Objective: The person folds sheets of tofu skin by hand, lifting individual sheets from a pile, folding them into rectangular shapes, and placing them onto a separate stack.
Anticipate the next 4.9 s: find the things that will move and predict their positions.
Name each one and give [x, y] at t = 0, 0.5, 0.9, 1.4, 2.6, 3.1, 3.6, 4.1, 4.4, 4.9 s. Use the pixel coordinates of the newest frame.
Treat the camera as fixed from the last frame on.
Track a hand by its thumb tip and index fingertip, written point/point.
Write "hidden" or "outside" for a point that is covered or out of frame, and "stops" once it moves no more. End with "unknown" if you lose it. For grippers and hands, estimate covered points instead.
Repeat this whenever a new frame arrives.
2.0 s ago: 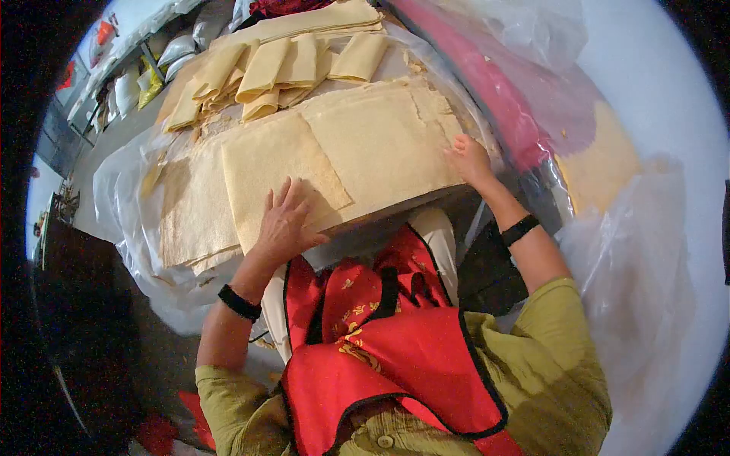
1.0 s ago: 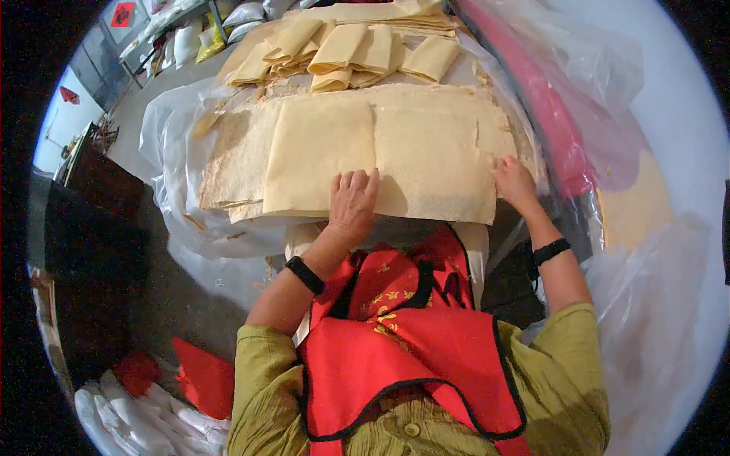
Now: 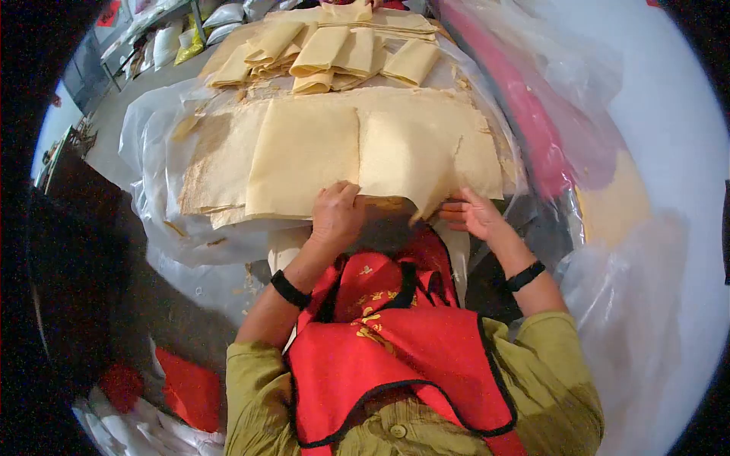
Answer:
pale yellow tofu skin sheet: [356, 154] [352, 155] [323, 152] [297, 155] [337, 138] [341, 142] [337, 157] [336, 155] [338, 153] [340, 166]
left hand: [358, 196]/[356, 191] [352, 194]/[352, 188] [365, 204]/[354, 195] [324, 201]/[333, 209] [350, 172]/[350, 165] [357, 179]/[358, 174] [341, 154]/[342, 127] [320, 142]/[322, 142] [326, 141]/[327, 141] [318, 132]/[324, 136]
right hand: [464, 185]/[449, 196] [446, 199]/[432, 205] [387, 131]/[395, 132] [322, 176]/[326, 143] [358, 149]/[350, 140] [365, 138]/[362, 120] [351, 161]/[359, 129] [358, 144]/[370, 121] [355, 156]/[354, 152] [358, 172]/[356, 166]

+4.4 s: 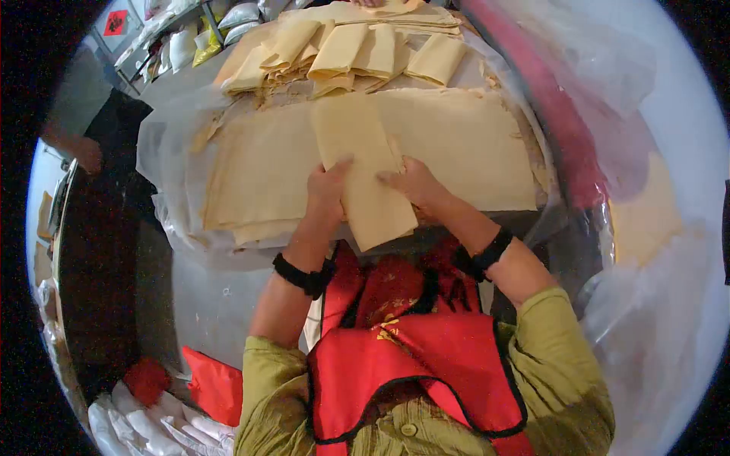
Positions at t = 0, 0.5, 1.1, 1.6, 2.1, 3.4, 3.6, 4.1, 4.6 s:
pale yellow tofu skin sheet: [362, 170] [364, 184] [364, 161] [420, 52] [423, 61] stops
pale yellow tofu skin sheet: [382, 157] [382, 157] [382, 157] [382, 157] [416, 159] [418, 166] [413, 166] [416, 165] [367, 190]
left hand: [348, 157]/[349, 155] [339, 147]/[346, 149] [340, 128]/[346, 128] [346, 193]/[341, 177] [453, 213]/[454, 198] [460, 202]/[452, 202] [487, 186]/[480, 183] [323, 188]/[332, 190] [363, 233]/[366, 245]
right hand: [379, 173]/[378, 166] [383, 189]/[381, 180] [400, 181]/[396, 177] [442, 75]/[443, 82] [535, 187]/[537, 185] [495, 180]/[492, 178] [484, 187]/[483, 187] [510, 184]/[511, 183] [456, 180]/[456, 168]

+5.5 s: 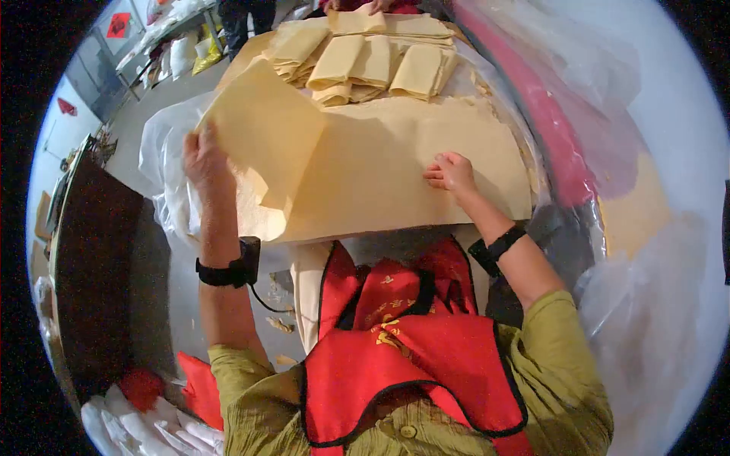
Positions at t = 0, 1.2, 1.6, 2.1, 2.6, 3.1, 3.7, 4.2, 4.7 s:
pale yellow tofu skin sheet: [342, 165] [358, 169] [399, 167] [403, 174] [400, 161] [376, 160] [371, 162] [368, 170] [365, 176]
left hand: [217, 122]/[224, 127] [277, 158]/[287, 156] [363, 162]/[359, 152] [390, 234]/[393, 192] [400, 216]/[392, 186] [361, 151]/[367, 165] [352, 197]/[349, 190] [353, 207]/[346, 186] [354, 212]/[344, 188]
right hand: [435, 154]/[433, 159] [437, 167]/[431, 156] [436, 170]/[432, 160] [442, 166]/[438, 158] [438, 162]/[435, 154] [383, 186]/[384, 168] [360, 186]/[367, 142] [360, 196]/[352, 161] [319, 163]/[309, 143]

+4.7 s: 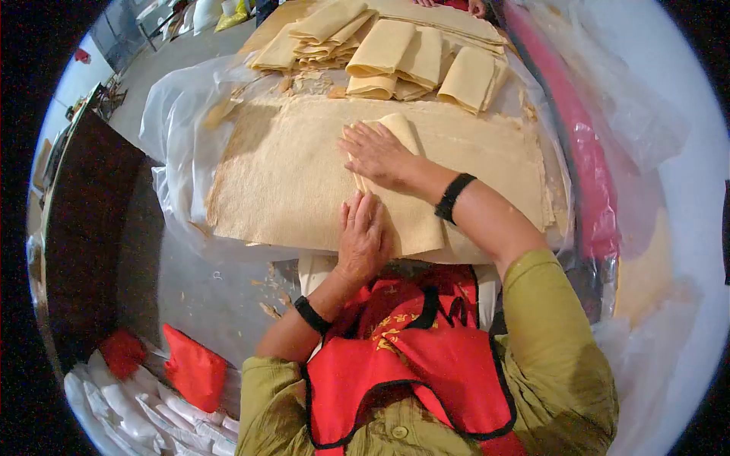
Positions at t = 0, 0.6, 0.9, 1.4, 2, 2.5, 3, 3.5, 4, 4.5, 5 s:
pale yellow tofu skin sheet: [397, 186] [395, 182] [406, 164] [463, 72] stops
pale yellow tofu skin sheet: [354, 177] [354, 177] [354, 177] [354, 177] [375, 187] [389, 173] [387, 178] [320, 142] [314, 177] [347, 174] [417, 172]
left hand: [385, 232]/[379, 204] [382, 224]/[378, 202] [379, 228]/[375, 204] [280, 254]/[269, 242] [260, 204]/[257, 200] [225, 190]/[229, 189] [440, 231]/[430, 186] [308, 194]/[317, 185] [294, 212]/[305, 207] [259, 190]/[270, 193] [383, 218]/[403, 193]
right hand: [352, 167]/[343, 141] [424, 196]/[441, 171] [428, 202]/[432, 186] [462, 135]/[469, 119] [427, 261]/[428, 220] [440, 244]/[432, 218] [493, 203]/[490, 197] [435, 201]/[436, 191] [359, 179]/[364, 177] [431, 167]/[428, 162] [460, 174]/[459, 171]

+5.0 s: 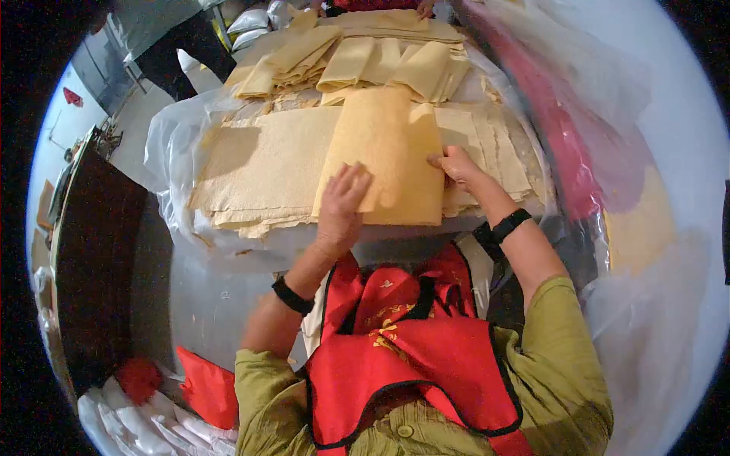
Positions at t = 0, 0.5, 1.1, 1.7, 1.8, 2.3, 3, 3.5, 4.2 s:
pale yellow tofu skin sheet: [382, 160] [368, 161] [353, 154] [355, 162] [354, 162] [354, 176] [348, 143] [414, 64] [392, 72]
pale yellow tofu skin sheet: hidden hidden [313, 161] [313, 161] [313, 161] [313, 161] [313, 161] [313, 161] [333, 150]
left hand: [355, 201]/[367, 175] [371, 204]/[365, 185] [339, 175]/[347, 171] [322, 187]/[320, 173] [321, 187]/[320, 174] [320, 192]/[320, 174] [324, 190]/[314, 174] [245, 215]/[246, 211] [276, 171]/[274, 152]
right hand: [426, 158]/[425, 157] [395, 156]/[399, 149] [341, 153]/[343, 157] [336, 171]/[333, 166] [333, 164]/[328, 146] [328, 149]/[329, 122] [359, 165]/[367, 155] [407, 84]/[418, 72] [389, 190]/[384, 172]

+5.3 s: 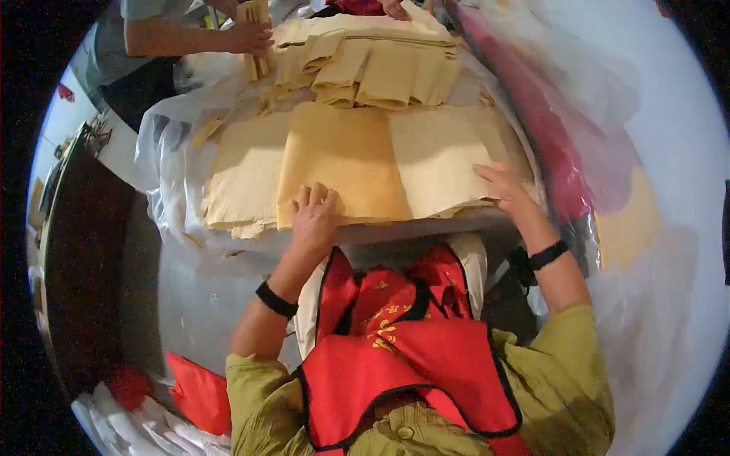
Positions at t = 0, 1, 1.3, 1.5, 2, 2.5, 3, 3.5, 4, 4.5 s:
pale yellow tofu skin sheet: [382, 163] [343, 167] [345, 166] [362, 166] [375, 166] [376, 171] [376, 196] [369, 198] [366, 196] [375, 213]
left hand: [334, 217]/[334, 196] [320, 200]/[318, 184] [301, 175]/[285, 160] [347, 161]/[343, 148] [396, 183]/[380, 154] [371, 183]/[365, 156] [354, 172]/[355, 172] [347, 173]/[348, 173] [341, 177]/[344, 180] [338, 169]/[343, 169]
right hand: [474, 168]/[469, 165] [358, 179]/[359, 149] [359, 184]/[363, 153] [360, 182]/[362, 153] [379, 165]/[372, 151] [391, 160]/[396, 135] [401, 160]/[404, 151] [389, 196]/[399, 200] [387, 182]/[386, 187] [377, 169]/[377, 176]

